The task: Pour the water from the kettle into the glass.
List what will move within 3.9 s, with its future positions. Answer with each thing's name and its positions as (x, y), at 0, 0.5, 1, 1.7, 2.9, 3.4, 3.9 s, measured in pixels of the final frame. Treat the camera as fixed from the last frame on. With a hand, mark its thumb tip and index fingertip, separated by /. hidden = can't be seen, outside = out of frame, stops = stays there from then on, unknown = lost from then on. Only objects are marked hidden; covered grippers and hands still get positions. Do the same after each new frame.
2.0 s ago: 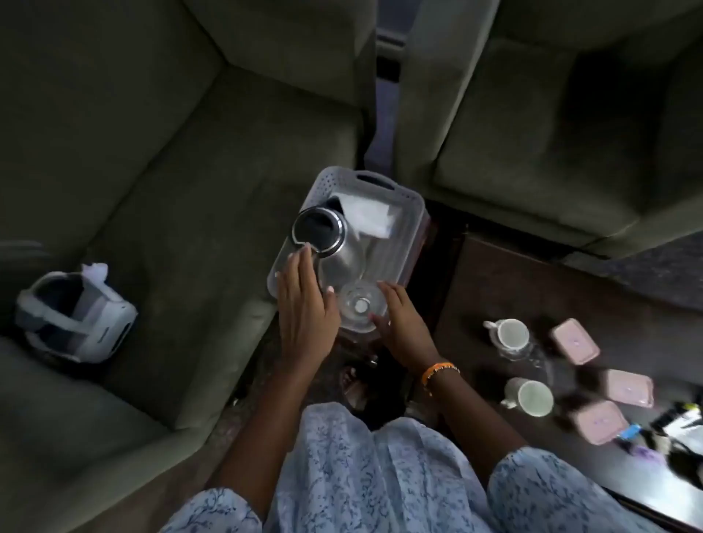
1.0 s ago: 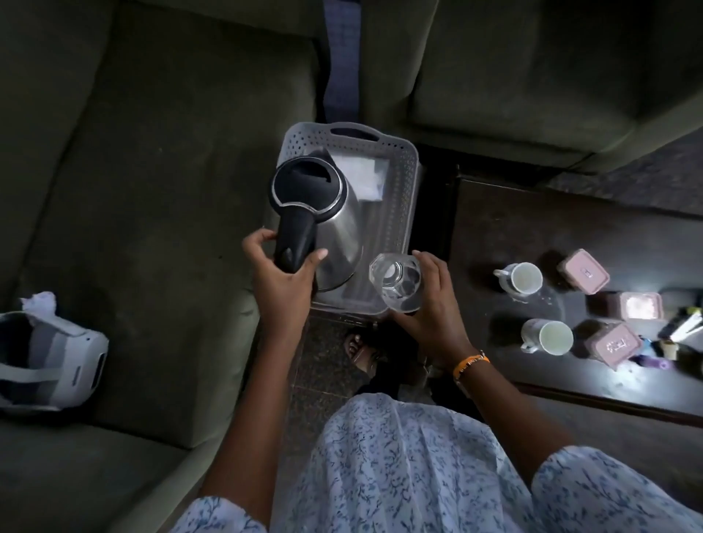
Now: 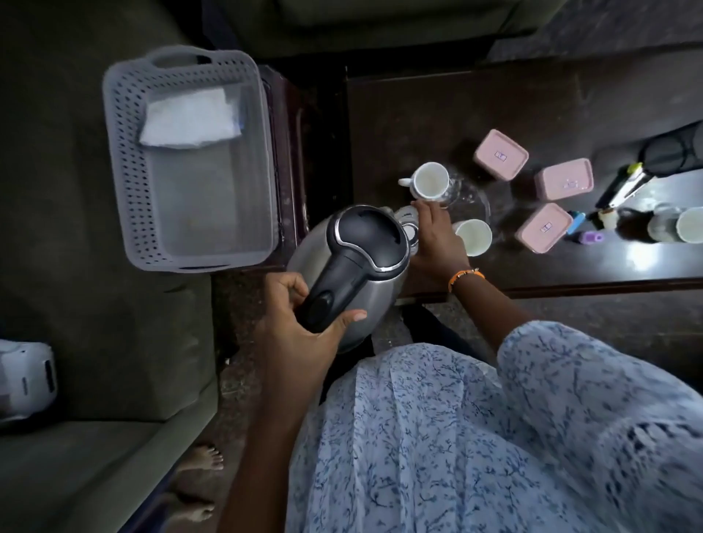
steel kettle with black lid and handle: (351, 269) (364, 287) (391, 286) (392, 280) stops
left hand: (369, 315)/(311, 294) (388, 331)/(341, 310) (405, 314)/(383, 286) (403, 294)/(394, 279) (407, 285)/(393, 264) stops
right hand: (403, 251)/(415, 202) (410, 256)/(417, 207) (445, 272)/(444, 233) (444, 269)/(437, 224) stops

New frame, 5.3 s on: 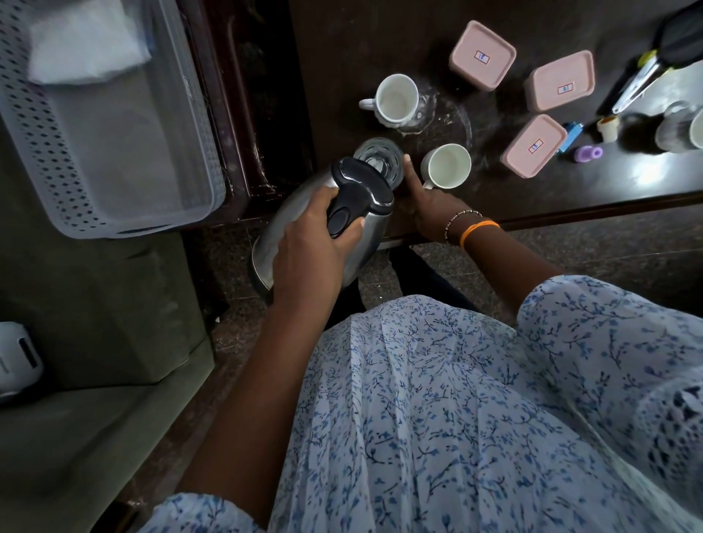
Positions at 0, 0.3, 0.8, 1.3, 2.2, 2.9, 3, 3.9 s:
left hand: (365, 217)/(344, 185) (364, 215)/(344, 186) (366, 212)/(345, 175) (367, 211)/(345, 172) (371, 208)/(349, 174) (374, 203)/(350, 166) stops

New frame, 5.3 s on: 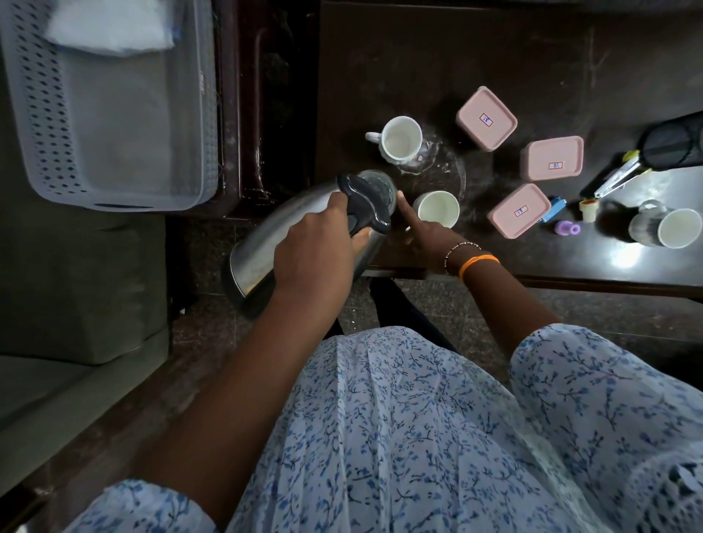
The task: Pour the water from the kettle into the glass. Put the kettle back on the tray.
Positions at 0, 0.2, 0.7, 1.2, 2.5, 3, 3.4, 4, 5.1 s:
steel kettle with black lid and handle: (305, 236) (307, 236) (315, 242) (222, 179) (108, 100) (94, 124) stops
clear drinking glass: (379, 189) (379, 189) (379, 189) (379, 189) (379, 189) (379, 189) (368, 199) (466, 163) (547, 112)
left hand: (367, 222)/(347, 191) (358, 228)/(342, 186) (293, 275)/(272, 220) (78, 246)/outside outside (175, 180)/(184, 167) (306, 230)/(319, 229) (412, 187)/(427, 183) (463, 108)/(485, 101)
right hand: (408, 248)/(400, 190) (411, 248)/(400, 190) (409, 230)/(397, 195) (263, 185)/(261, 179) (200, 159)/(198, 124) (264, 182)/(259, 169) (369, 200)/(357, 170) (457, 191)/(497, 126) (532, 124)/(585, 69)

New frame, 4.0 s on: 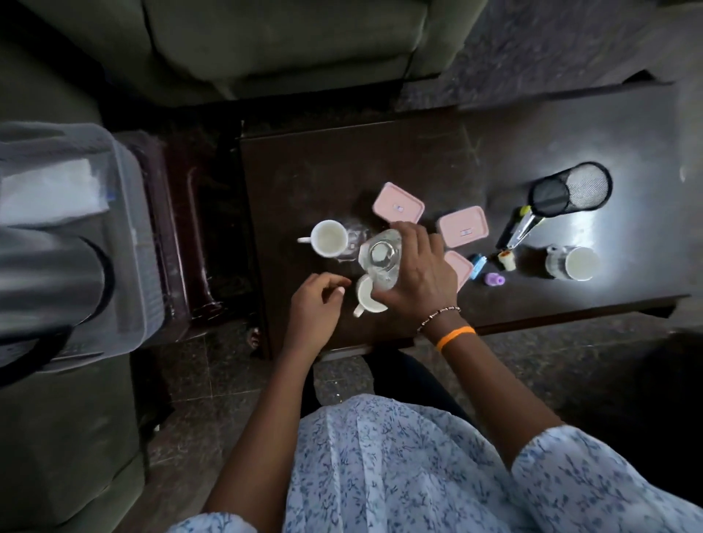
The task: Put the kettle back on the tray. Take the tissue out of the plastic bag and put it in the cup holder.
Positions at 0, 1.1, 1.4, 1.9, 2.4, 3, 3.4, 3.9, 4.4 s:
clear drinking glass: (382, 256) (443, 194) (450, 192) stops
clear plastic bag with blue zip: (53, 191) (53, 191) (53, 191) (53, 191) (51, 187) (255, 233) (461, 264) (531, 254) (552, 283)
left hand: (338, 290)/(350, 283) (363, 220)/(378, 213) (258, 229)/(268, 217) (86, 276)/(88, 262) (82, 292)/(75, 283) (230, 291)/(150, 210) (452, 271)/(465, 273) (529, 263)/(513, 243) (579, 286)/(535, 247)
right hand: (377, 286)/(394, 228) (431, 209)/(458, 162) (316, 197)/(316, 182) (85, 234)/(84, 215) (83, 202)/(90, 193) (296, 209)/(302, 184) (487, 220)/(514, 204) (560, 253)/(598, 245) (568, 265)/(593, 247)

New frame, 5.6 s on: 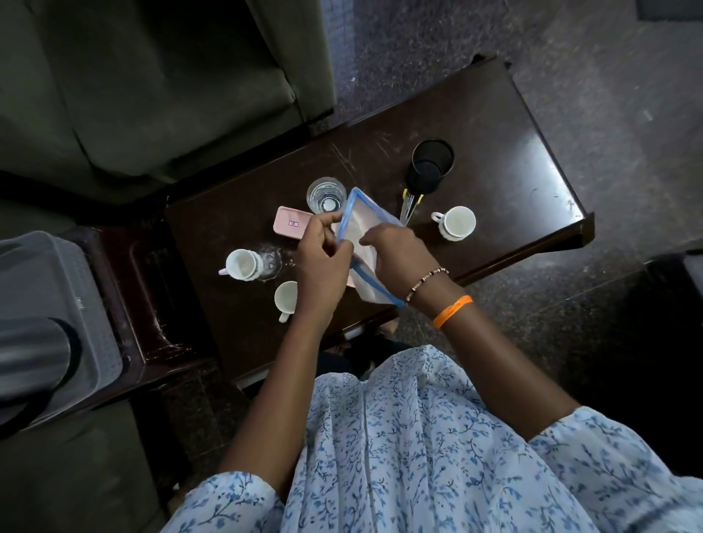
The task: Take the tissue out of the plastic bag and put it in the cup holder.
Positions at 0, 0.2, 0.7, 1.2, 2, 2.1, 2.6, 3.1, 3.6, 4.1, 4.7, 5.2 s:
clear plastic bag with blue zip: (368, 247) (377, 250) (380, 250) (383, 258) (367, 259) (355, 273) (353, 292) (337, 252) (357, 255) (360, 250) (398, 231) (398, 220)
white folded tissue: hidden hidden hidden hidden (357, 224) (364, 227) (374, 241) (395, 257) (389, 249) (388, 226) (439, 147) (422, 158)
left hand: (344, 242)/(347, 214) (347, 245)/(354, 218) (349, 246)/(354, 220) (356, 249)/(363, 221) (351, 235)/(336, 224) (342, 234)/(332, 230) (352, 222)/(369, 234) (347, 199)/(351, 215) (390, 226)/(379, 216) (365, 205)/(370, 214) (394, 217)/(405, 204) (395, 230)/(407, 213)
right hand: (374, 247)/(359, 234) (367, 252)/(366, 242) (370, 251)/(367, 235) (357, 260)/(351, 244) (363, 242)/(350, 234) (379, 235)/(362, 216) (380, 241)/(376, 206) (390, 250)/(403, 248) (381, 233)/(390, 208) (389, 216)/(387, 202) (450, 146)/(440, 141) (431, 156)/(429, 158)

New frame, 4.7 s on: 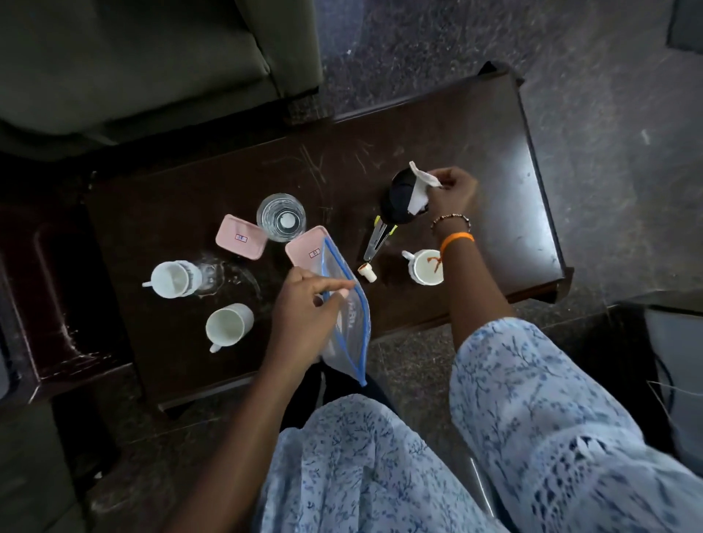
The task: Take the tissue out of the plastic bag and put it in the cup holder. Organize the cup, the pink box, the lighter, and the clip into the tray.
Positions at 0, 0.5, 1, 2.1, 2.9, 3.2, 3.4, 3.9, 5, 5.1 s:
clear plastic bag with blue zip: (345, 311) (349, 299) (347, 293) (311, 342) (480, 277) (475, 263) stops
white folded tissue: (421, 187) (402, 187) (414, 194) (414, 194) (414, 194) (414, 194) (414, 194) (414, 194) (329, 199) (330, 200)
black mesh cup holder: (404, 194) (404, 194) (404, 194) (404, 194) (404, 194) (404, 194) (404, 194) (409, 194) (328, 200) (329, 201)
left hand: (345, 286)/(360, 276) (347, 296)/(361, 283) (339, 286)/(351, 277) (266, 351)/(266, 312) (362, 277)/(370, 281) (382, 282)/(391, 283) (377, 281)/(385, 280) (342, 263)/(350, 263) (280, 250)/(262, 224) (280, 249)/(263, 223)
right hand: (433, 190)/(423, 179) (412, 188)/(410, 188) (424, 269)/(400, 240) (344, 355)/(350, 314) (484, 320)/(486, 307) (482, 311)/(475, 303) (465, 301)/(465, 299) (416, 211)/(416, 211) (345, 212)/(343, 210) (346, 215)/(344, 214)

